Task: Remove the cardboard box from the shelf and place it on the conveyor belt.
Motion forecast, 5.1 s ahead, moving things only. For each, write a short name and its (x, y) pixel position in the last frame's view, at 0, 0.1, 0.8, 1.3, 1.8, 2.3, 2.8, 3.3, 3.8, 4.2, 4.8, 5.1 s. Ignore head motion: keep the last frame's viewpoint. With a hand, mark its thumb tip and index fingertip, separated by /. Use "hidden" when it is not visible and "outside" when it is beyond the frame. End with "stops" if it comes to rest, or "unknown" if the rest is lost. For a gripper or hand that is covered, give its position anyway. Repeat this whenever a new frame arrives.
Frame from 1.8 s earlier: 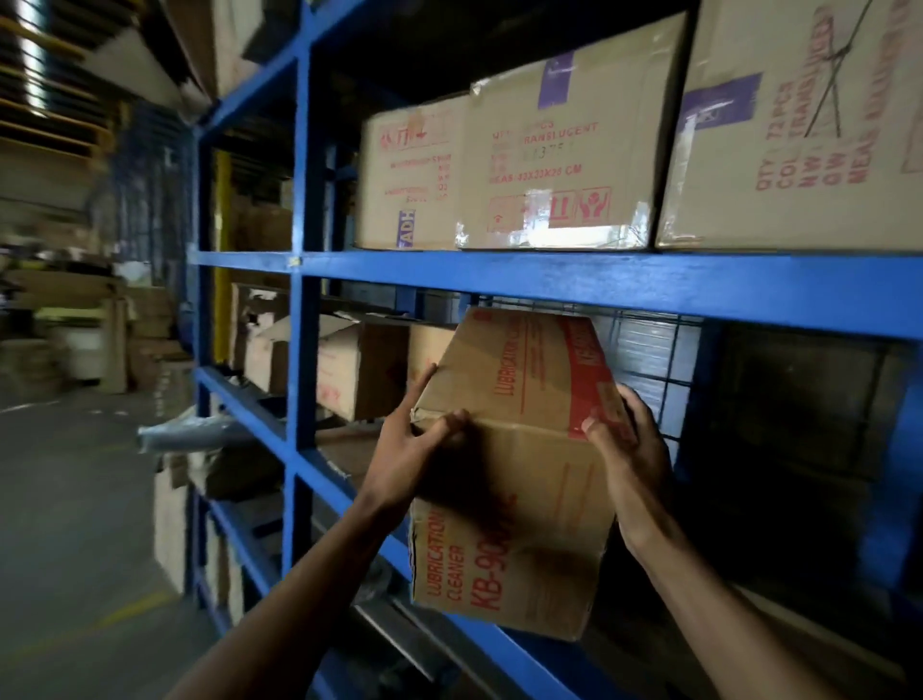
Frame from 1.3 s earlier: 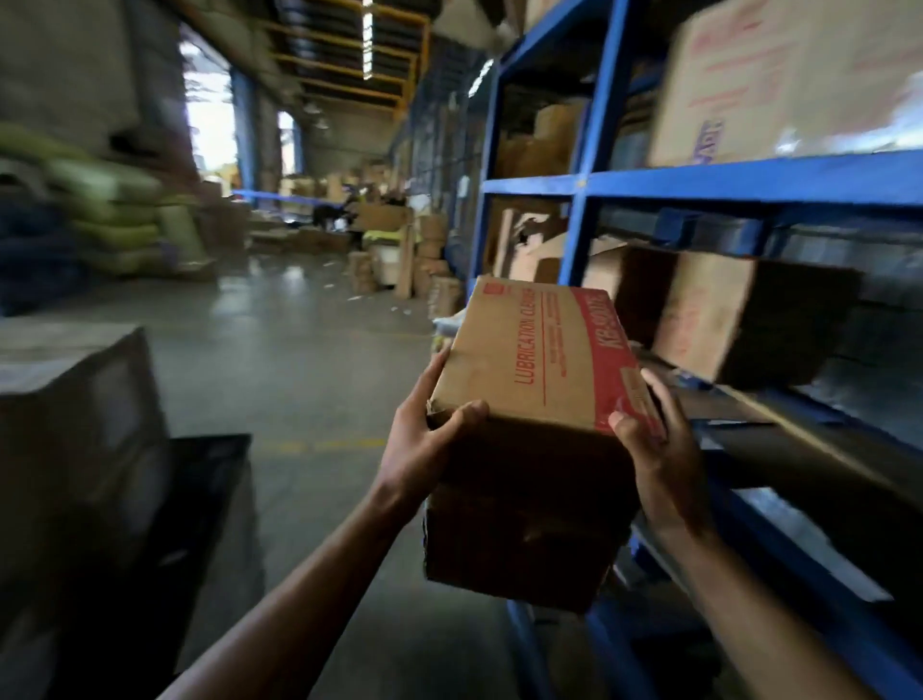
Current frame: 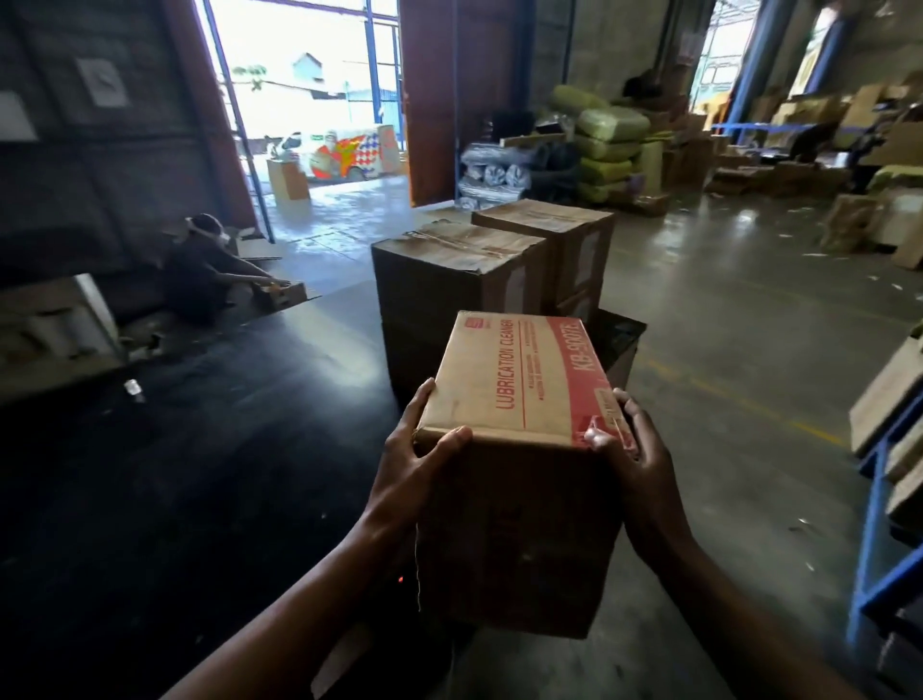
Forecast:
brown lubrication cleaner cardboard box: (519, 462) (494, 466) (307, 483) (352, 402) (365, 361) (349, 362) (332, 375) (337, 379) (323, 389) (332, 369) (327, 380) (322, 381)
left hand: (474, 433)/(434, 376) (444, 436)/(406, 376) (259, 462)/(214, 418) (336, 425)/(279, 392) (389, 392)/(355, 345) (342, 405)/(312, 393) (299, 447)/(267, 425) (310, 455)/(294, 406) (327, 467)/(309, 424) (363, 432)/(340, 395) (290, 436)/(263, 411) (288, 456)/(280, 430)
right hand: (592, 432)/(611, 383) (570, 431)/(588, 378) (372, 434)/(389, 392) (384, 431)/(398, 374) (427, 410)/(433, 371) (405, 394)/(412, 359) (394, 405)/(405, 384) (409, 403)/(414, 372) (395, 400)/(403, 370) (376, 418)/(392, 385) (391, 425)/(396, 379) (404, 405)/(406, 370)

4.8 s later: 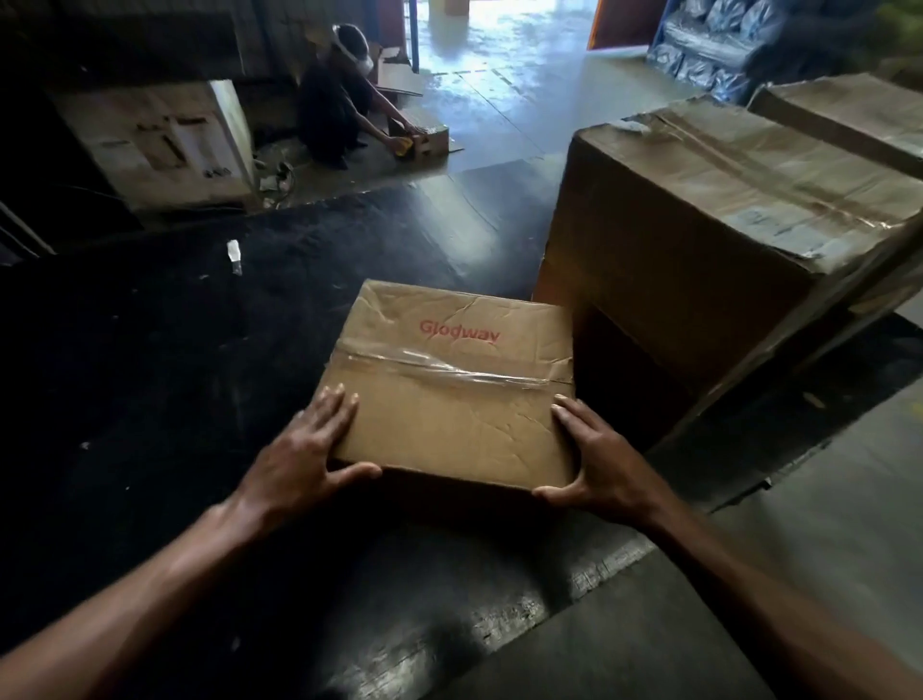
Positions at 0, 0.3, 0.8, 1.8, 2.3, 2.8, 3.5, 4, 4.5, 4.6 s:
brown lubrication cleaner cardboard box: (451, 397) (443, 400) (446, 396) (458, 415) (498, 409) (558, 435) (570, 423) (565, 427) hidden hidden
left hand: (378, 469)/(351, 392) (367, 513)/(366, 447) (438, 543)/(404, 449) (363, 468)/(342, 391) (464, 509)/(396, 419) (543, 537)/(440, 461) (533, 509)/(436, 446) (732, 459)/(682, 425) outside outside
right hand: (533, 495)/(554, 399) (559, 453)/(574, 387) (506, 481)/(529, 405) (481, 526)/(504, 439) (575, 459)/(587, 376) (632, 461)/(627, 382) (642, 448)/(637, 382) (814, 479)/(814, 433) outside unknown

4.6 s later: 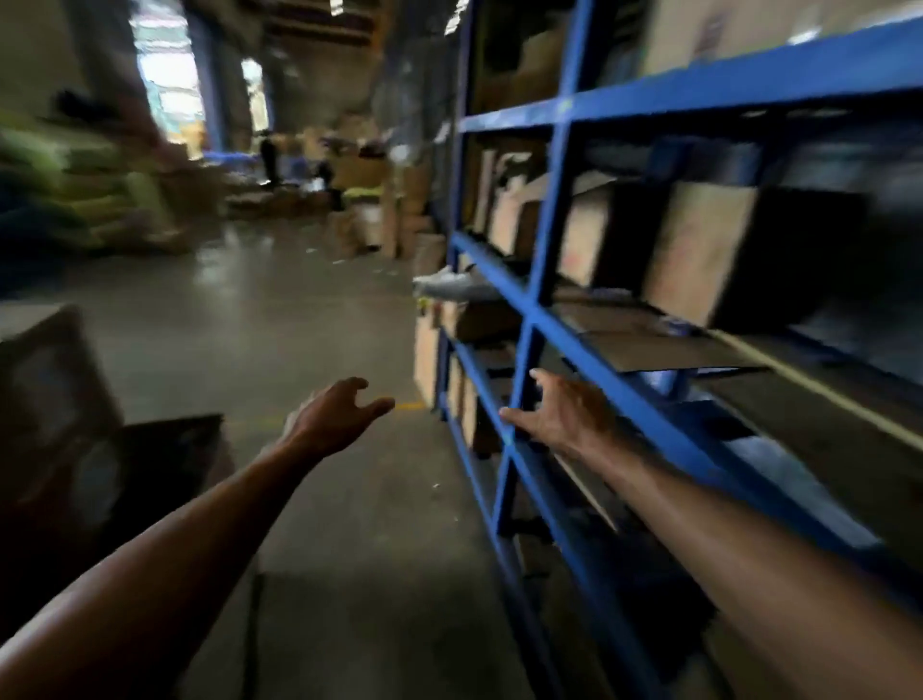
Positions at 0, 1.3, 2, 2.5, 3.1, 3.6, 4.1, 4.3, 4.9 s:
brown lubrication cleaner cardboard box: (747, 260) (747, 260) (707, 248) (715, 255) (720, 261) (717, 260) (720, 267) (716, 261) (717, 247)
left hand: (396, 401)/(368, 384) (640, 255)/(631, 257) (680, 228)/(673, 212) (686, 227)/(674, 212) (681, 245)/(674, 219) (688, 207)/(685, 186) (692, 202)/(692, 189) (685, 209)/(686, 191) (680, 215)/(668, 181)
right hand: (497, 409)/(532, 376) (728, 277)/(771, 254) (724, 234)/(776, 204) (744, 244)/(764, 225) (756, 213)/(796, 199) (753, 208)/(802, 197) (767, 206)/(799, 205) (759, 212)/(780, 197) (773, 217)/(827, 186)

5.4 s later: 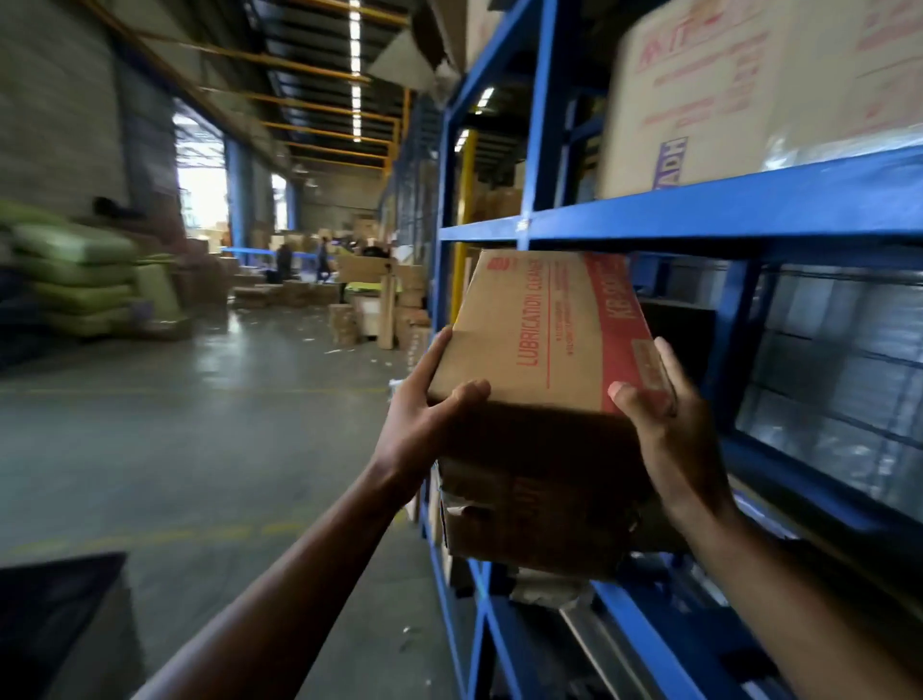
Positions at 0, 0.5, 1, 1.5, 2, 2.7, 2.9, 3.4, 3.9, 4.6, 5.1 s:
brown lubrication cleaner cardboard box: (545, 404) outside hidden hidden hidden hidden hidden hidden hidden hidden hidden
right hand: (609, 385)/(653, 332) outside/(203, 693) unknown

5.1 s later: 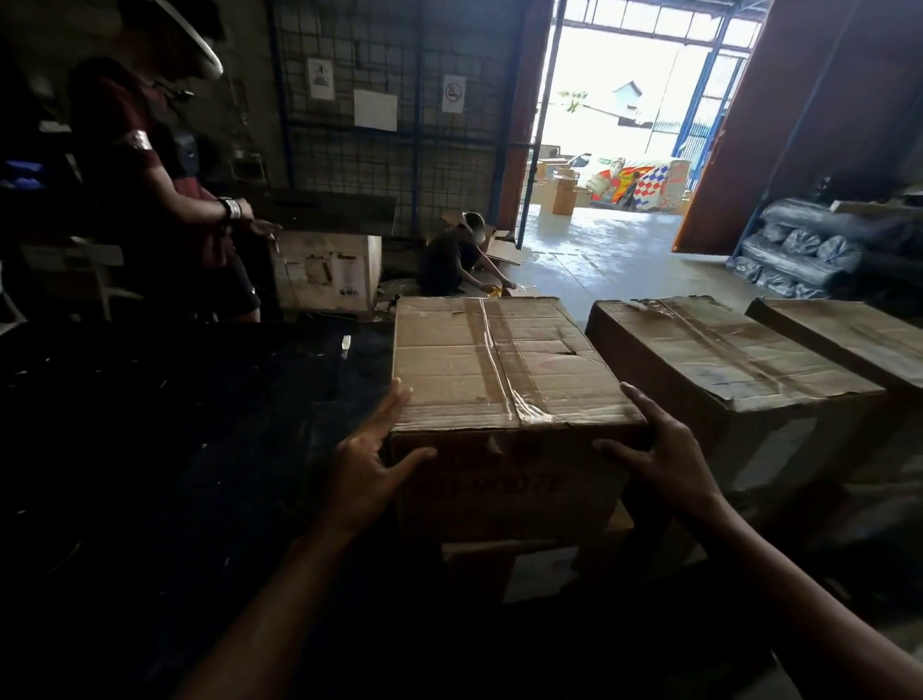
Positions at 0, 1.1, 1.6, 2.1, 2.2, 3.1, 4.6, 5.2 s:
brown lubrication cleaner cardboard box: (508, 411) (570, 446) (565, 435) (531, 424) (525, 419) (521, 412) (529, 397) (586, 426)
left hand: (434, 455)/(407, 389) (526, 553)/(494, 452) (535, 493)/(513, 409) (499, 450)/(457, 395) (464, 424)/(427, 375) (448, 468)/(433, 400) (454, 398)/(430, 358) (517, 443)/(476, 405)
right hand: (593, 450)/(617, 383) (644, 443)/(641, 389) (632, 452)/(625, 404) (577, 490)/(581, 412) (588, 473)/(590, 406) (590, 422)/(585, 387) (610, 445)/(623, 390) (681, 448)/(681, 397)

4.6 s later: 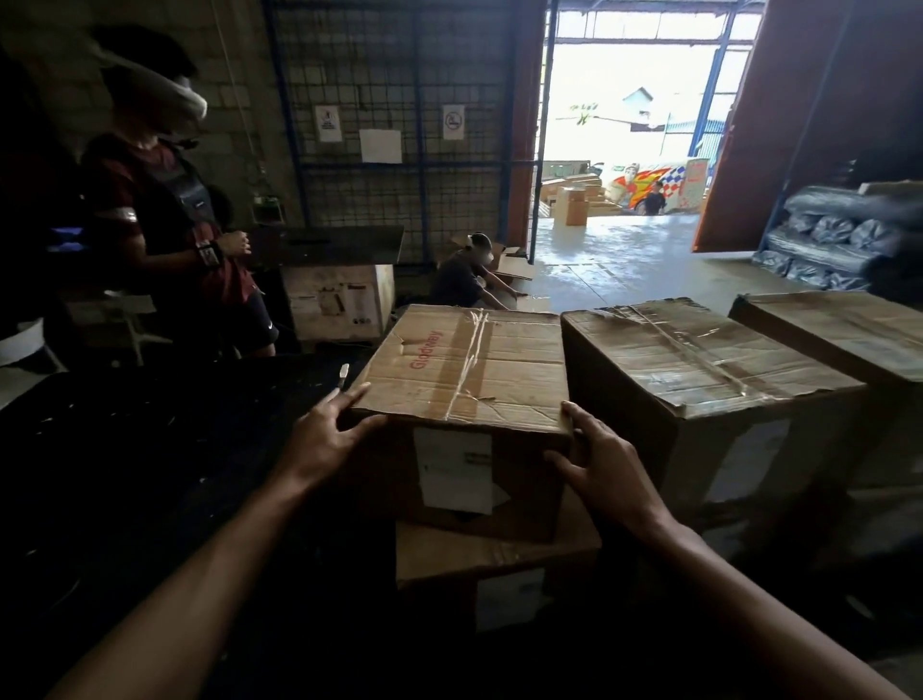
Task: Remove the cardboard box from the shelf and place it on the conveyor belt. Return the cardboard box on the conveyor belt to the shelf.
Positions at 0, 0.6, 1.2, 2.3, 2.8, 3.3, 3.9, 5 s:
brown lubrication cleaner cardboard box: (464, 416) (518, 443) (518, 440) (562, 439) hidden hidden hidden hidden
left hand: (387, 422)/(369, 383) (436, 464)/(403, 427) (446, 432)/(391, 402) (418, 443)/(363, 368) unknown
right hand: (548, 460)/(563, 402) (624, 460)/(624, 406) (593, 423)/(595, 399) (762, 467)/(803, 367) unknown

